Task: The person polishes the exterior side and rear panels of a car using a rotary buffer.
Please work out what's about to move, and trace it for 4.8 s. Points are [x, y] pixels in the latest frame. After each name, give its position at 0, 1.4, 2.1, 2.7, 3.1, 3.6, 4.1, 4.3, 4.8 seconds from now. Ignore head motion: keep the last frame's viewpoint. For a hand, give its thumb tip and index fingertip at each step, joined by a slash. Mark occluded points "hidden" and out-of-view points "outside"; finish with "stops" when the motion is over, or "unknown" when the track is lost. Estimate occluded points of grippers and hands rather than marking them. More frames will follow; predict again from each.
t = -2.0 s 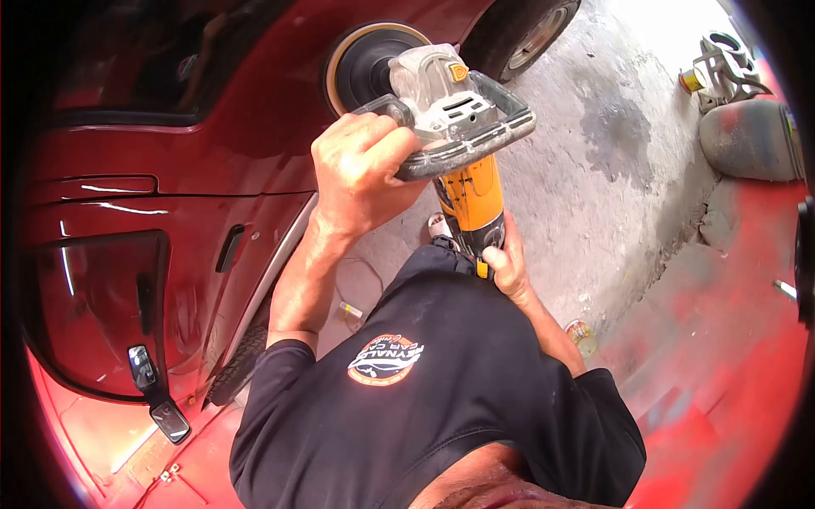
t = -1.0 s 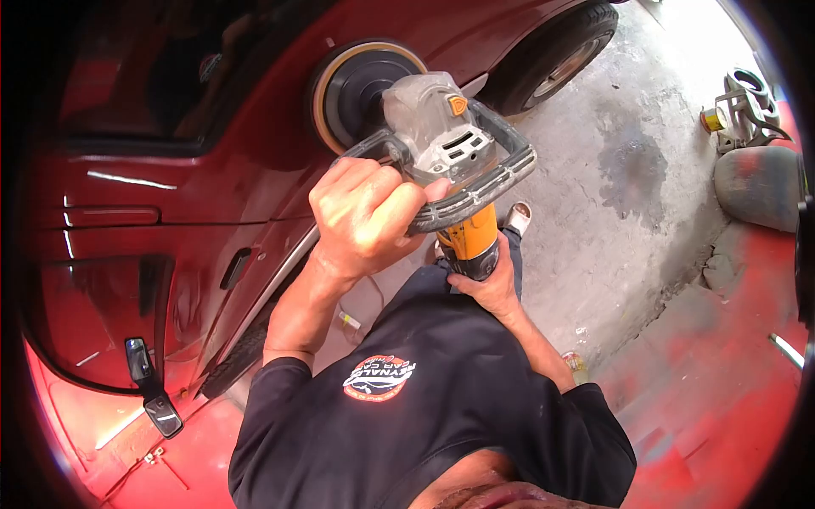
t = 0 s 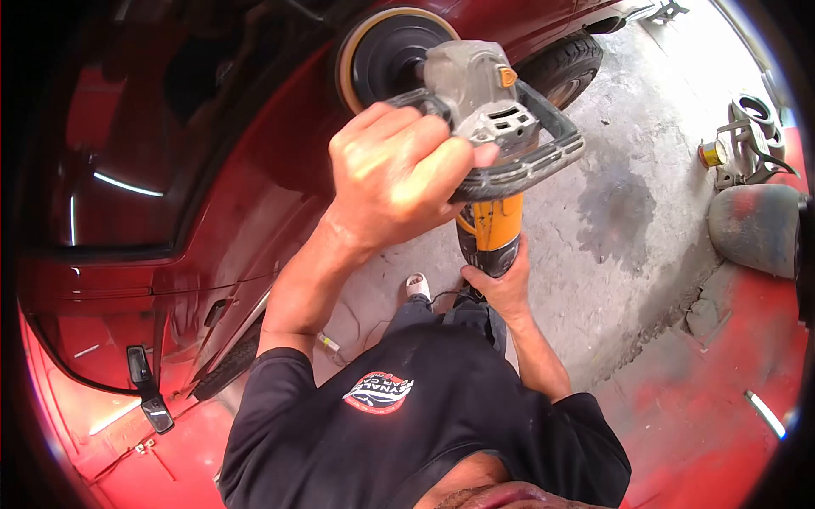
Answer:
orange and grey rotary buffer: [481, 134] [395, 199] [547, 95] [369, 229] [349, 250] [495, 131] [617, 67] [630, 62] [490, 135]
left hand: [480, 152]/[439, 166] [349, 246]/[316, 278] [546, 89]/[540, 78] [325, 269]/[310, 299] [308, 293]/[295, 320] [480, 147]/[454, 162] [631, 42]/[622, 32] [633, 36]/[636, 22] [478, 147]/[438, 171]
right hand: [462, 269]/[502, 224] [401, 311]/[440, 262] [495, 219]/[527, 191] [392, 323]/[424, 270] [382, 335]/[412, 281] [460, 265]/[502, 222] [552, 174]/[575, 154] [571, 152]/[588, 141] [453, 265]/[496, 229]

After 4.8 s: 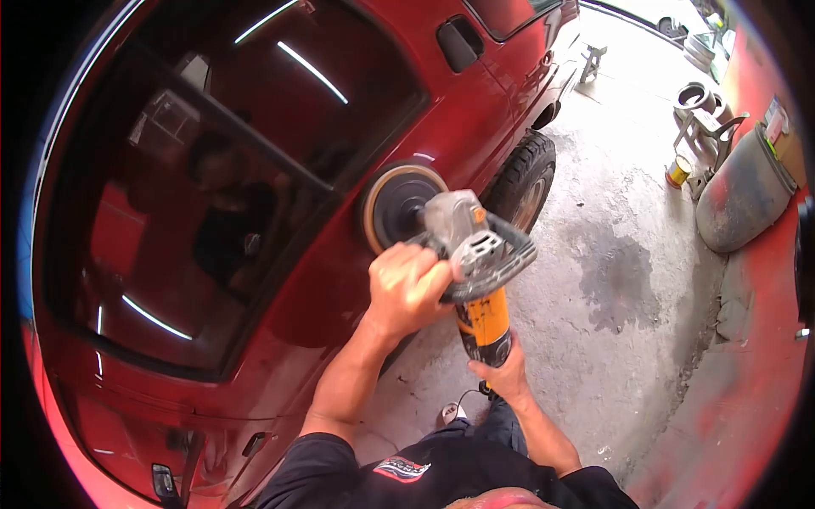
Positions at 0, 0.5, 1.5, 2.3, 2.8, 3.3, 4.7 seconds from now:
orange and grey rotary buffer: [466, 255] [368, 377] [457, 266] [399, 365] [486, 275] [388, 360] [457, 267]
left hand: [455, 263]/[433, 284] [349, 410]/[341, 433] [435, 304]/[427, 299] [381, 392]/[368, 412] [469, 285]/[472, 282] [362, 391]/[356, 411] [440, 297]/[422, 299]
right hand: [468, 364]/[496, 327] [419, 449]/[435, 400] [461, 368]/[484, 333] [415, 437]/[435, 399] [461, 362]/[481, 333] [412, 431]/[431, 387] [466, 363]/[484, 334]

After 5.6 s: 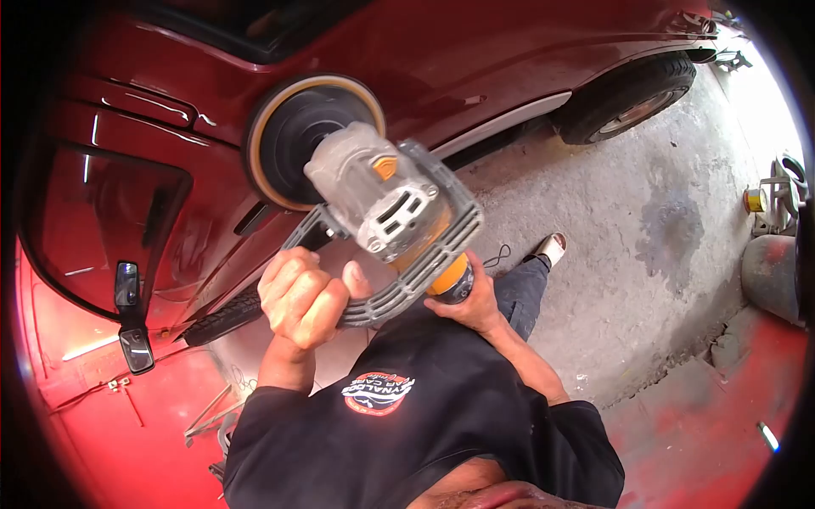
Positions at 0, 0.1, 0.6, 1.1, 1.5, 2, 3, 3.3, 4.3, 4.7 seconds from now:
orange and grey rotary buffer: [385, 210] [417, 189] [619, 100] [709, 75] [749, 75] hidden [549, 127] [445, 174] [720, 87] [748, 84]
left hand: [344, 258]/[334, 291] [375, 233]/[359, 268] [647, 96]/[639, 115] [734, 71]/[736, 73] unknown
right hand: [427, 304]/[460, 240] [442, 295]/[480, 232] [579, 226]/[616, 179] [673, 181]/[681, 158] [721, 152]/[721, 143] [736, 124]/[737, 124] [528, 257]/[567, 202] [468, 293]/[498, 230] [672, 172]/[677, 156] [710, 137]/[711, 132]

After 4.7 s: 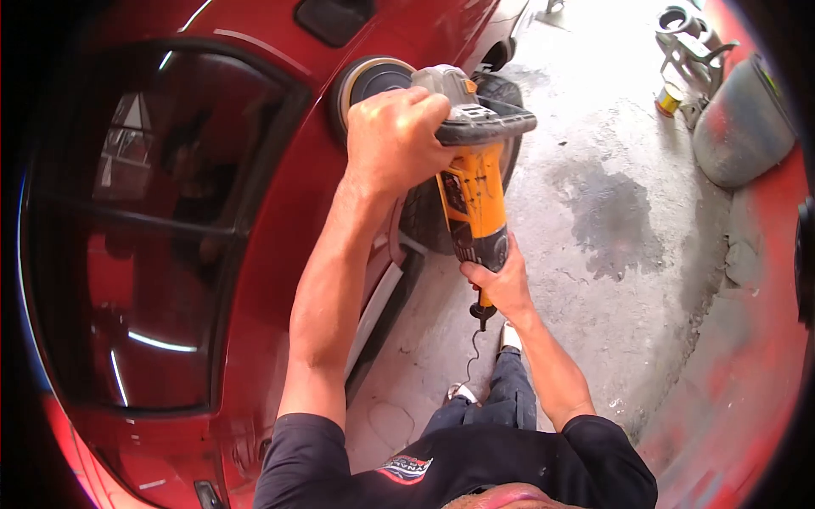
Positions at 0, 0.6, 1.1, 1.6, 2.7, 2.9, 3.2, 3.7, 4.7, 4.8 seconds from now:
orange and grey rotary buffer: [461, 143] [452, 175] [349, 360] [324, 422] [386, 358] [382, 365] [356, 384] [334, 392] stops
left hand: [443, 126]/[435, 121] [439, 180]/[427, 173] [322, 405]/[313, 415] [305, 456]/[307, 470] [352, 400]/[341, 420] [347, 406]/[336, 425] [319, 433]/[317, 452] [308, 431]/[307, 449] stops
right hand: [464, 266]/[483, 232] [454, 291]/[469, 260] [390, 423]/[405, 387] [379, 460]/[383, 420] [449, 430]/[447, 388] [443, 435]/[447, 387] [408, 452]/[422, 398] [400, 448]/[409, 398] [420, 446]/[415, 402] [420, 446]/[415, 402]

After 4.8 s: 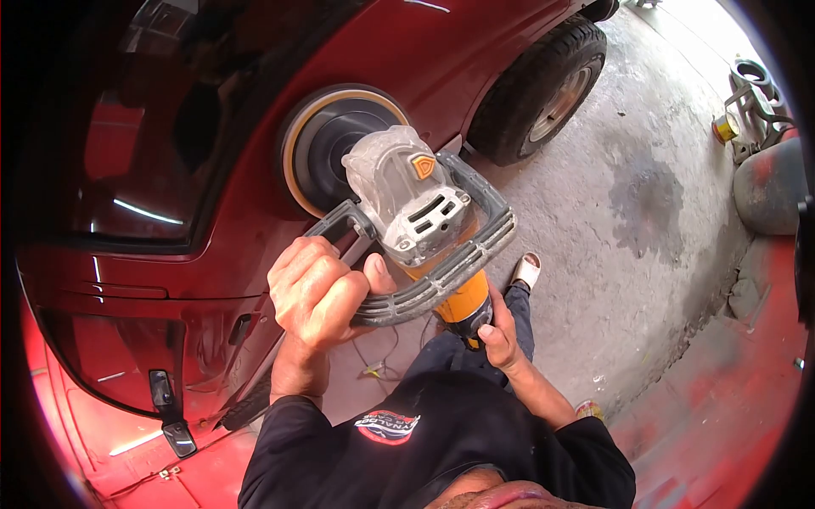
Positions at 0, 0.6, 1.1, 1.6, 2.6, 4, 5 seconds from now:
orange and grey rotary buffer: [415, 214] [415, 211] [410, 199] [520, 85] [628, 18] [370, 235] [555, 66]
left hand: [366, 250]/[353, 288] [370, 246]/[353, 281] [372, 230]/[361, 268] [517, 70]/[492, 94] [633, 2]/outside [309, 289]/[304, 319] [544, 50]/[540, 41]
right hand: [484, 329]/[478, 275] [485, 324]/[483, 267] [445, 331]/[474, 259] [516, 240]/[541, 192] [607, 109]/[617, 105] [404, 337]/[433, 282] [519, 197]/[544, 170]

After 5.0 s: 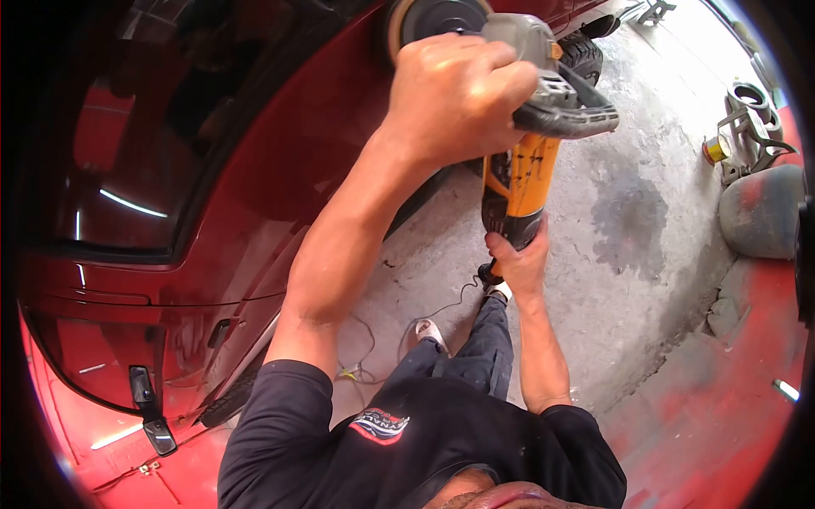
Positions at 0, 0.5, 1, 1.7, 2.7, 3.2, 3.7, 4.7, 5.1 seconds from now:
orange and grey rotary buffer: [530, 107] [357, 235] [496, 126] [604, 49] [339, 276] [490, 164] [589, 86] [461, 168] [324, 315]
left hand: [514, 97]/[507, 92] [317, 285]/[306, 317] [481, 124]/[455, 156] [609, 32]/[610, 22] [308, 321]/[301, 351] [482, 190]/[477, 191] [599, 86]/[611, 73] [431, 208]/[423, 206] [282, 378]/[273, 401]
right hand: [484, 235]/[514, 206] [396, 336]/[428, 276] [472, 270]/[509, 223] [550, 167]/[573, 144] [373, 360]/[397, 308] [454, 285]/[482, 246] [536, 211]/[551, 187] [436, 288]/[473, 244] [369, 377]/[389, 334]

